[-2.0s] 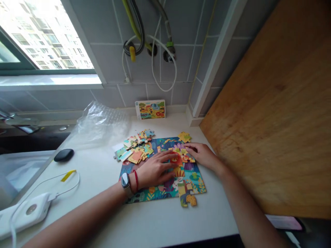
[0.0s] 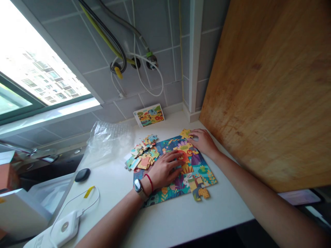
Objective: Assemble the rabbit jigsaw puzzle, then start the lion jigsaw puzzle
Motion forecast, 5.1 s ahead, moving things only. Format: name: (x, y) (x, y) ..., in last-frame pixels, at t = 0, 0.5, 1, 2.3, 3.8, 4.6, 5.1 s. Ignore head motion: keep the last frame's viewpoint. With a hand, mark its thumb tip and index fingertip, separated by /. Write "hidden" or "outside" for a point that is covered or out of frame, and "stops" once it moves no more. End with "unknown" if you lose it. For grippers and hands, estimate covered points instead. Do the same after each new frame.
grey, green and orange puzzle piece cluster: (199, 189) (199, 189) (199, 189) (180, 166) (146, 142) hidden hidden
orange puzzle piece: (144, 163) (144, 163) (144, 163) (144, 163) (144, 163) (148, 160) (164, 160)
left hand: (181, 170)/(185, 164) (181, 170)/(186, 164) (196, 191)/(193, 181) (182, 179)/(180, 162) (148, 147)/(144, 137) (143, 167)/(148, 157) (165, 170)/(168, 154)
right hand: (188, 138)/(187, 135) (188, 137)/(189, 136) (190, 136)/(189, 135) (191, 135)/(190, 134) (198, 129)/(199, 129) (197, 130)/(198, 130) (188, 136)/(189, 136)

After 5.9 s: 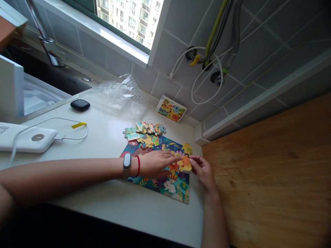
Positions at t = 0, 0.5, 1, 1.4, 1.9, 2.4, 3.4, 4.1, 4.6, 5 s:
orange puzzle piece: (186, 163) (183, 174) (183, 173) (182, 173) (183, 172) (183, 172) (183, 172) (183, 172) (183, 172) hidden
left hand: (172, 174)/(181, 163) (167, 184)/(173, 181) (166, 189)/(173, 184) (165, 190)/(173, 185) (166, 191)/(175, 183) (167, 164)/(172, 153) (166, 154)/(165, 146) (140, 144)/(146, 127) (142, 137)/(145, 127) (141, 133)/(144, 131)
right hand: (188, 159)/(187, 159) (184, 171)/(186, 172) (183, 170)/(188, 171) (182, 170)/(189, 171) (195, 153)/(198, 165) (191, 152)/(191, 163) (192, 152)/(191, 163) (190, 152)/(189, 162) (189, 151)/(189, 161) (153, 130)/(158, 117)

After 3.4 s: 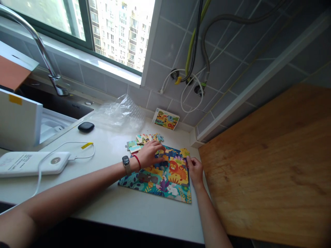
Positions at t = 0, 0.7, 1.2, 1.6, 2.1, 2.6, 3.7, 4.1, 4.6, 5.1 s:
green puzzle piece: hidden hidden hidden hidden hidden hidden (148, 150) (148, 148) (149, 143) (168, 150)
pile of loose puzzle pieces: (147, 141) (150, 143) (148, 143) (149, 143) (147, 144) (147, 145) (153, 150) (154, 151) (155, 151) (162, 150)
left hand: (165, 161)/(164, 154) (141, 155)/(145, 138) (143, 148)/(145, 138) (142, 145)/(144, 142) (140, 144)/(143, 140) (139, 142)/(142, 138) (146, 148)/(147, 144) (146, 147)/(146, 143) (147, 145)/(142, 141) (154, 162)/(148, 161)
right hand: (188, 156)/(189, 166) (186, 156)/(188, 165) (185, 155)/(187, 164) (152, 141)/(155, 129) (146, 144)/(147, 138) (150, 149)/(151, 140) (152, 157)/(154, 143) (159, 152)/(158, 148) (159, 152)/(160, 147) (172, 148)/(170, 143)

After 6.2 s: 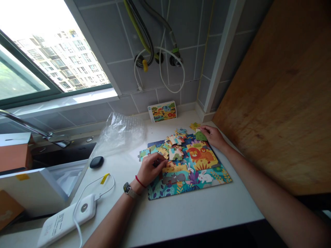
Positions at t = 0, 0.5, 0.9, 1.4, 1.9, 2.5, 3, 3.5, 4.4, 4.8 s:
joined lion puzzle section: (202, 156) (202, 156) (202, 156) (202, 156) (202, 156) (203, 159) (216, 169) stops
left hand: (167, 160)/(164, 164) (167, 160)/(165, 163) (168, 161)/(166, 164) (168, 161)/(166, 164) (168, 161)/(166, 165) (196, 177)/(198, 159) (220, 184)/(217, 162) (220, 184)/(221, 166) (223, 188)/(221, 166) (223, 184)/(216, 167)
right hand: (200, 128)/(197, 129) (198, 131)/(197, 132) (200, 132)/(198, 131) (200, 132)/(198, 132) (199, 132)/(198, 132) (199, 132)/(197, 132) (199, 132)/(197, 133) (199, 132)/(197, 133) (204, 125)/(200, 129) (210, 120)/(204, 128)

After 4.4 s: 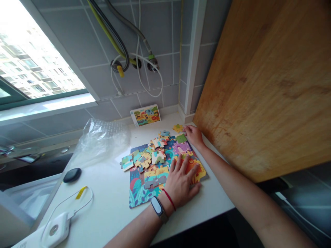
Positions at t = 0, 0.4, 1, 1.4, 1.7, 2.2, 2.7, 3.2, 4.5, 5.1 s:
pile of loose puzzle pieces: (152, 152) (152, 152) (152, 152) (152, 152) (152, 152) (152, 152) (158, 148) stops
left hand: (201, 185)/(199, 165) (199, 182)/(195, 166) (171, 157)/(169, 152) (135, 151)/(138, 147) (130, 160)/(131, 151) (131, 151)/(129, 143) (160, 164)/(160, 155) (154, 159)/(155, 150) (149, 154)/(152, 149) (152, 157)/(153, 152)

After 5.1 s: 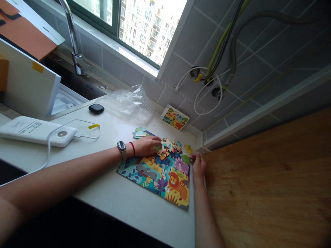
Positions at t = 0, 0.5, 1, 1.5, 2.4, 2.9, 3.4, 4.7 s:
light blue and green puzzle piece: (140, 132) (140, 132) (140, 132) (140, 132) (137, 133) (139, 130) (149, 128) (168, 146)
left hand: (157, 151)/(161, 149) (156, 150)/(161, 146) (162, 153)/(167, 142) (162, 154)/(165, 147) (136, 132)/(143, 128) (137, 135)/(144, 126) (153, 123)/(154, 122) (165, 153)/(163, 147)
right hand: (199, 152)/(191, 156) (199, 151)/(191, 156) (186, 153)/(182, 151) (179, 155)/(174, 157) (180, 153)/(177, 153) (178, 153)/(175, 153) (178, 153)/(175, 152) (175, 158)/(170, 156)

